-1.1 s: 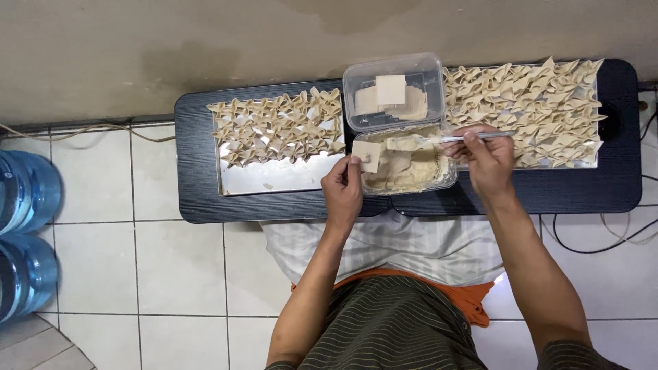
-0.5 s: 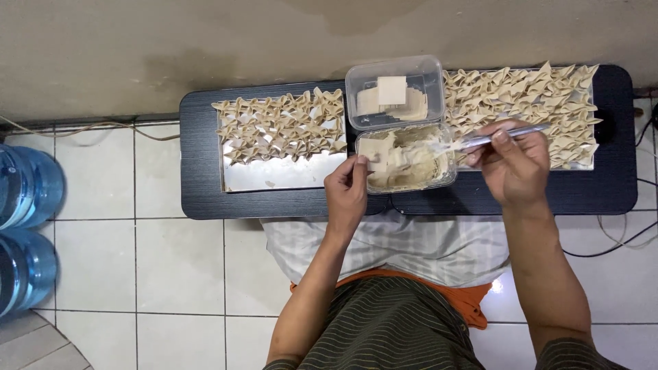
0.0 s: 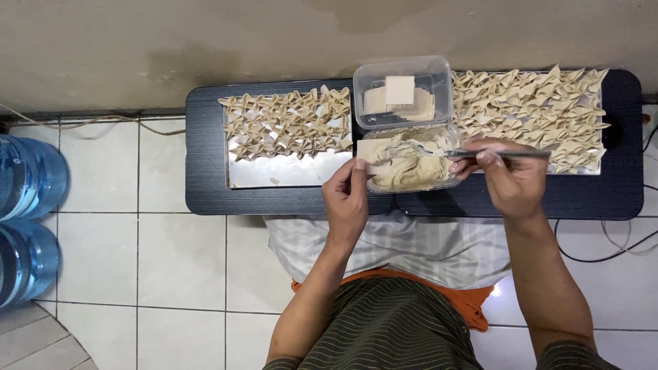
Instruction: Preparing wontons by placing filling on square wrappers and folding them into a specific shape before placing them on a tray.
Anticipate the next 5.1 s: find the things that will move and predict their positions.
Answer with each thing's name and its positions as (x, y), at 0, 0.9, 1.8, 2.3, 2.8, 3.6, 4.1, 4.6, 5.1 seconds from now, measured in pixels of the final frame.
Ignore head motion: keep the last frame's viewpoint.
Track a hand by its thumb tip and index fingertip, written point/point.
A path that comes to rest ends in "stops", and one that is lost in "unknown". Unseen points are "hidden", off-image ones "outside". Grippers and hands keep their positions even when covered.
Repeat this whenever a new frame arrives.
metal fork: (468, 153) (452, 183) (459, 192) (464, 185) (462, 188) (473, 190) (461, 197) (466, 191) (471, 192)
square wonton wrapper: (373, 156) (358, 151) (362, 156) (374, 157) (374, 154) (370, 160) (378, 160) stops
left hand: (361, 163)/(372, 182) (354, 168)/(365, 185) (354, 170)/(374, 183) (359, 167)/(372, 186) (363, 166)/(377, 172) (355, 172)/(364, 199) (361, 168)/(369, 194) (358, 173)/(364, 193) (357, 171)/(370, 191)
right hand: (483, 156)/(467, 147) (464, 190)/(456, 176) (472, 208)/(462, 194) (482, 201)/(468, 191) (474, 200)/(464, 183) (482, 199)/(472, 191) (474, 209)/(463, 202) (474, 206)/(468, 197) (491, 203)/(477, 187)

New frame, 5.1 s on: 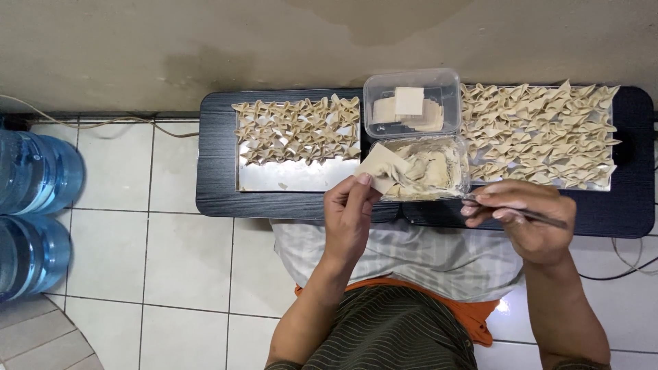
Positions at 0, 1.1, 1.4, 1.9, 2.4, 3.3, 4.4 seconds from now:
metal fork: (478, 202) (478, 210) (475, 203) (481, 208) (480, 217) (482, 214) (486, 211)
left hand: (365, 178)/(378, 197) (372, 175)/(375, 206) (366, 176)/(375, 199) (370, 178)/(389, 175) stops
right hand: (498, 214)/(484, 198) (484, 229)/(471, 215) (489, 216)/(476, 198) (493, 213)/(484, 200) (484, 226)/(473, 221) (491, 226)/(480, 218) (494, 226)/(484, 211)

